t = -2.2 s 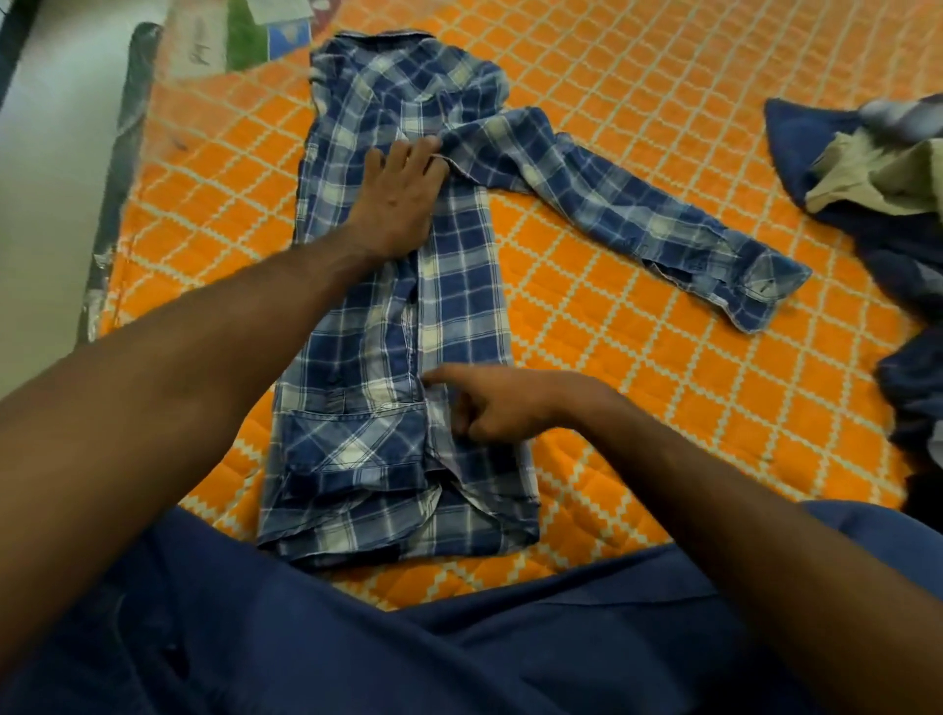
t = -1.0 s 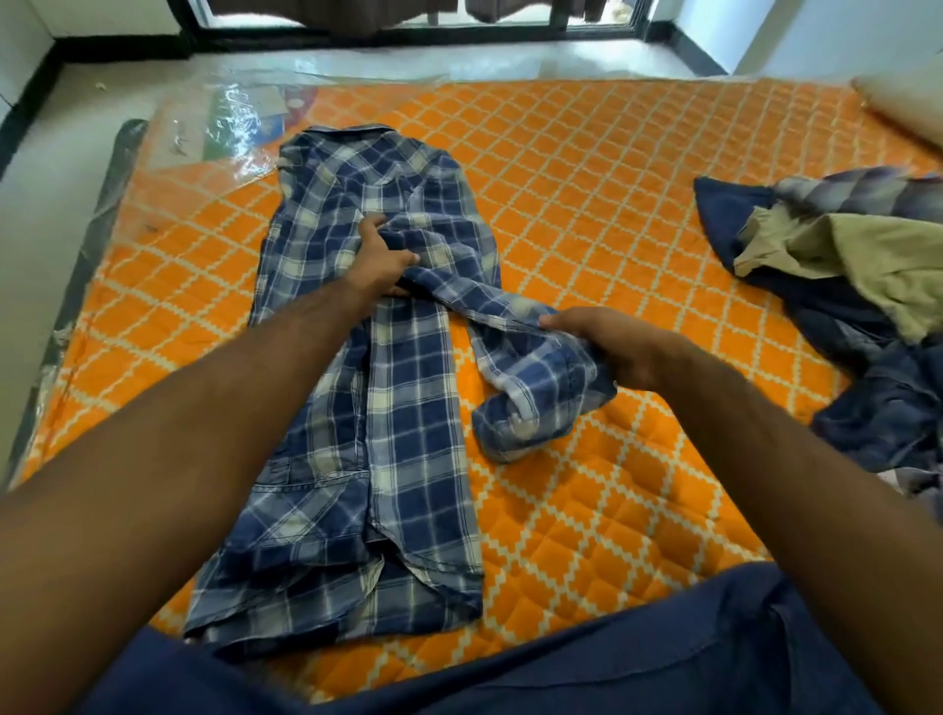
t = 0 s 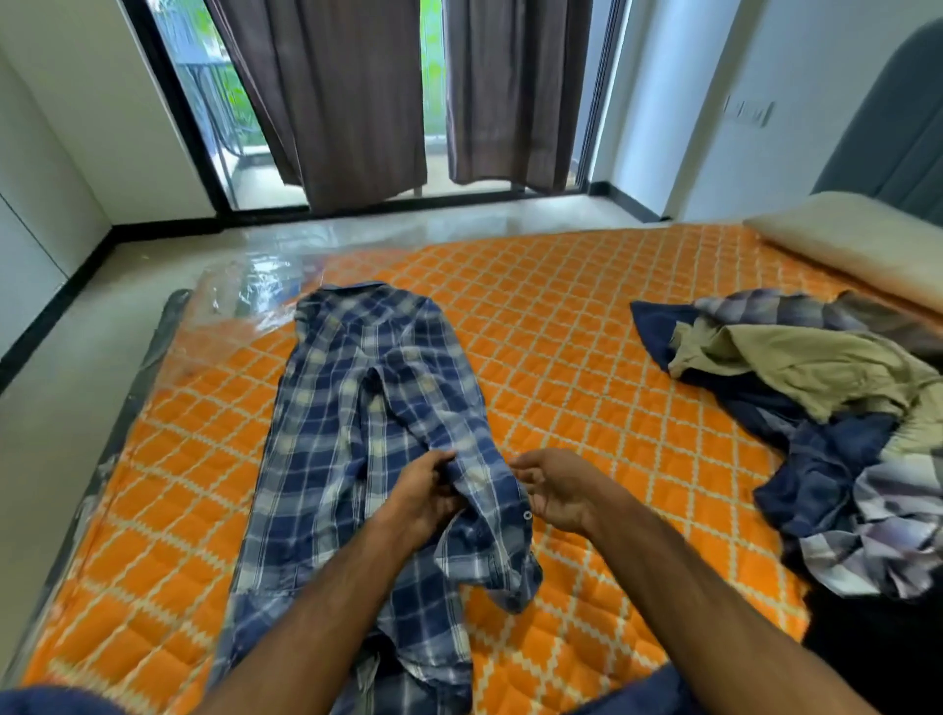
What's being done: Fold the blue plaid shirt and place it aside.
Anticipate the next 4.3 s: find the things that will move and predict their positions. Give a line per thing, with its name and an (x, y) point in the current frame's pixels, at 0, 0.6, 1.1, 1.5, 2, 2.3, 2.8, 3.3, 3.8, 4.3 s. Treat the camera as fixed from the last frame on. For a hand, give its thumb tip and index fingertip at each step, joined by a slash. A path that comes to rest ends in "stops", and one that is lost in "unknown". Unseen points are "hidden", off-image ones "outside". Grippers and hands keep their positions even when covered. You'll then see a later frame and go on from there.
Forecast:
blue plaid shirt: (368, 457) (361, 446) (367, 454) (365, 464) (367, 468) (359, 462) (369, 468) (360, 467) (354, 503) (343, 489)
left hand: (461, 457)/(471, 463) (435, 444)/(444, 451) (431, 452)/(446, 460) (422, 443)/(445, 455) (435, 446)/(453, 452) (417, 432)/(429, 446) (463, 446)/(475, 465) (470, 457)/(466, 442) (354, 437)/(339, 398) (320, 547)/(341, 508)
right hand: (511, 470)/(498, 475) (495, 462)/(500, 470) (438, 473)/(447, 490) (466, 520)/(445, 523) (468, 488)/(470, 498) (516, 461)/(522, 468) (525, 423)/(537, 439) (509, 480)/(505, 473) (424, 440)/(410, 440) (375, 571)/(383, 532)

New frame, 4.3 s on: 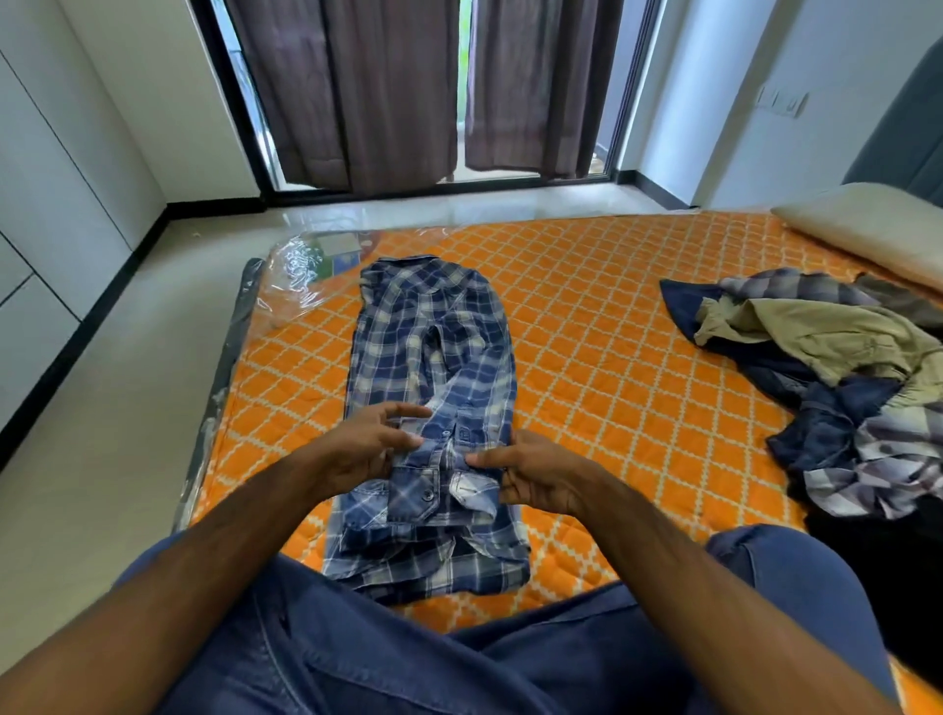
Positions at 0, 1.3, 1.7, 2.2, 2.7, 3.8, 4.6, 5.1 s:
blue plaid shirt: (435, 405) (444, 371) (425, 362) (425, 371) (437, 387) (435, 401) (431, 408) (427, 419)
left hand: (419, 446)/(432, 421) (431, 342)/(445, 320) (401, 327)/(408, 313) (394, 317)/(389, 323) (430, 342)/(415, 353) (430, 376)/(421, 391) (424, 455)/(415, 469) (428, 509)/(410, 512)
right hand: (463, 464)/(461, 443) (477, 284)/(483, 297) (457, 274)/(459, 275) (458, 305)/(469, 313) (477, 362)/(484, 370) (473, 428)/(477, 429) (460, 501)/(471, 487) (493, 525)/(507, 487)

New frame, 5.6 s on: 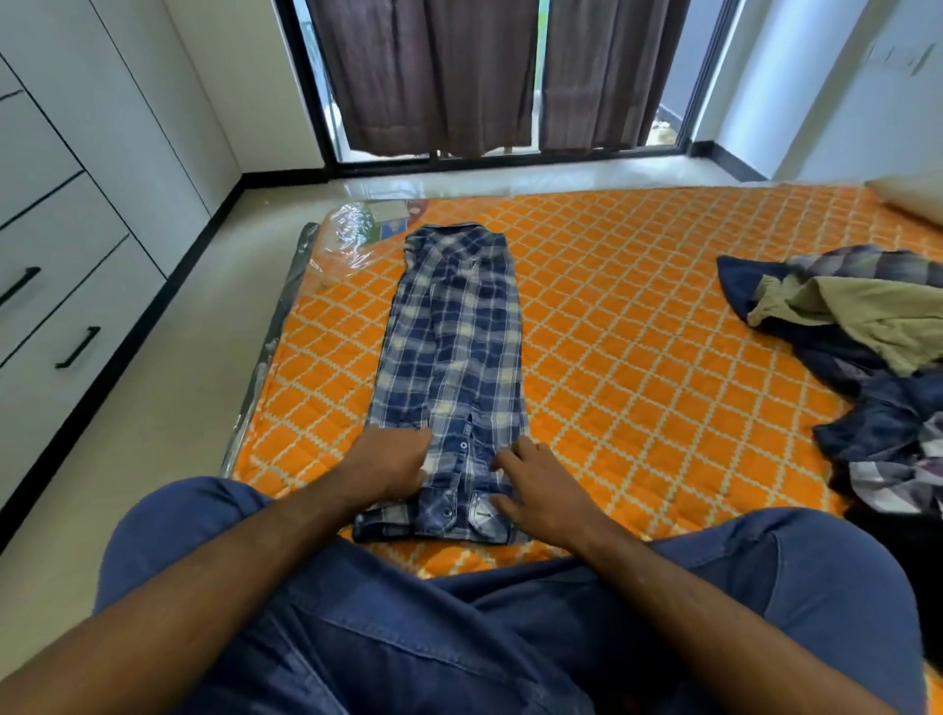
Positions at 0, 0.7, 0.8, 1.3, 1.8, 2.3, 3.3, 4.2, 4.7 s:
blue plaid shirt: (449, 376) (447, 365) (446, 361) (450, 372) (454, 349) (457, 340) (462, 360) (473, 359) (450, 366)
left hand: (425, 468)/(420, 450) (433, 497)/(447, 452) (436, 486)/(449, 453) (423, 469)/(420, 477) (429, 352)/(431, 356) (432, 337)/(434, 333) (433, 457)/(457, 417) (422, 303)/(426, 301) (417, 319)/(391, 318)
right hand: (487, 495)/(489, 463) (476, 492)/(454, 445) (480, 489)/(454, 448) (494, 477)/(490, 484) (491, 351)/(493, 355) (484, 332)/(480, 331) (504, 454)/(465, 417) (525, 306)/(504, 306) (449, 343)/(456, 316)

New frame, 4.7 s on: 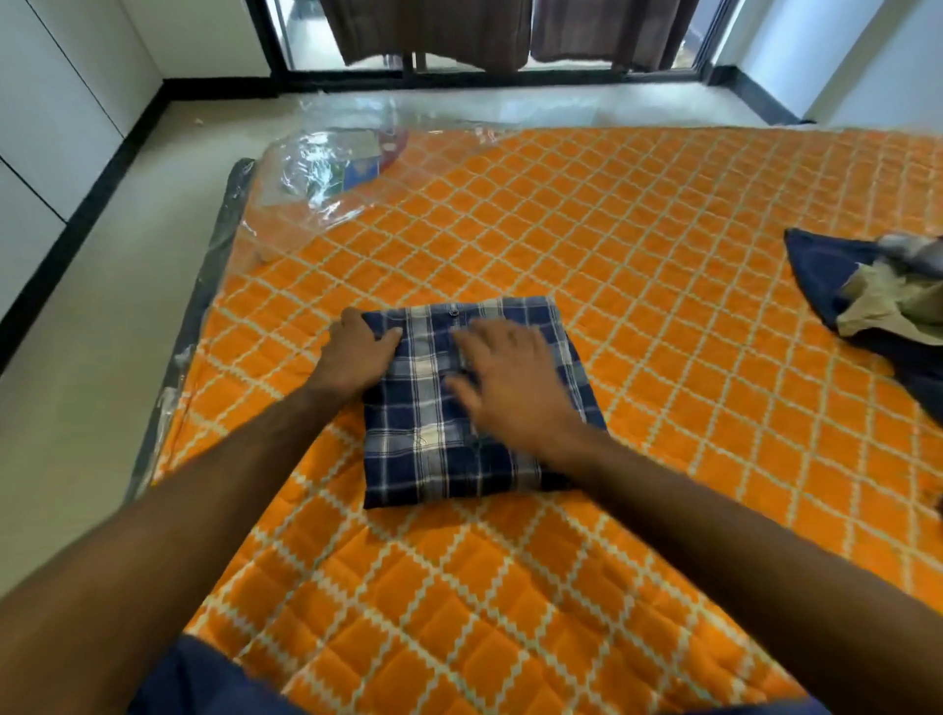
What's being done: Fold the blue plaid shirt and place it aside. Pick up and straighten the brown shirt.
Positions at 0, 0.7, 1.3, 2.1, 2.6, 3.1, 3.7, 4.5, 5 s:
blue plaid shirt: (449, 405) (449, 357) (472, 434) (435, 174) (377, 161) (375, 187) (360, 177) stops
khaki shorts: (894, 302) (894, 302) (894, 302) (894, 302) (894, 302) (894, 302) (894, 302) (894, 302) (919, 344)
left hand: (399, 326)/(361, 319) (501, 261)/(493, 269) (377, 409)/(351, 394) (377, 121)/(364, 127) (336, 131)/(318, 90) (360, 187)/(346, 158) (393, 249)/(372, 222) (793, 383)/(781, 339) (939, 418)/(931, 381)
right hand: (449, 375)/(458, 328) (488, 310)/(448, 309) (588, 406)/(568, 427) (481, 128)/(485, 118) (402, 133)/(429, 115) (393, 185)/(408, 156) (455, 253)/(467, 222) outside outside

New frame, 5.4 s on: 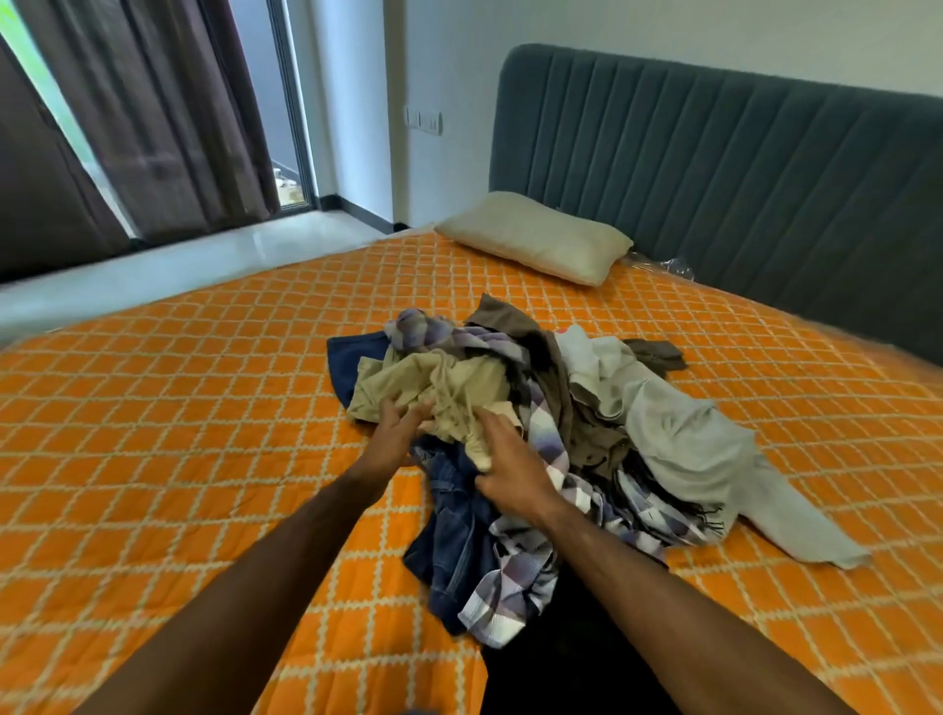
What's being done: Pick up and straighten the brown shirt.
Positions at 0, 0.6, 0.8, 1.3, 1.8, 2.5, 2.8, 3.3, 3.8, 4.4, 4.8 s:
brown shirt: (528, 342) (528, 342) (527, 369) (486, 302) (276, 237) outside outside outside outside outside outside
khaki shorts: (442, 391) (449, 446) (441, 455) (382, 482) stops
left hand: (432, 401)/(409, 389) (427, 447)/(420, 412) (410, 466)/(408, 426) (490, 375)/(424, 266) outside unknown
right hand: (481, 476)/(475, 411) (537, 412)/(546, 393) (541, 444)/(557, 418) (487, 218)/(467, 206) outside unknown

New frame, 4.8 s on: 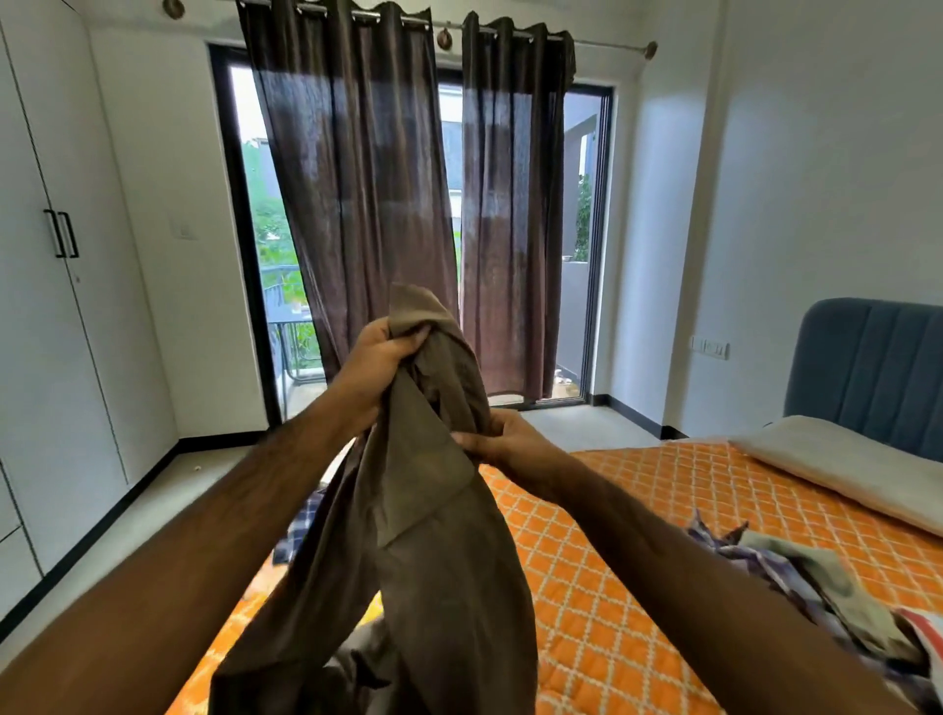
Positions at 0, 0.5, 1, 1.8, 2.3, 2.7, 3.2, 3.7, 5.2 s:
brown shirt: (427, 538) (488, 454) (474, 631) (478, 706) (478, 705) (467, 642) (487, 340) (486, 409) (458, 415)
left hand: (425, 334)/(436, 327) (334, 264)/(332, 247) (388, 519)/(367, 503) outside/(432, 693) (435, 650)/(429, 633) (422, 519)/(425, 512) (413, 191)/(440, 156) (371, 230)/(397, 233) (435, 217)/(411, 235)
right hand: (452, 444)/(445, 431) (527, 319)/(547, 305) (539, 500)/(529, 471) outside outside (562, 553)/(563, 558) (673, 31)/(657, 37) (581, 186)/(582, 182) (502, 274)/(505, 273)

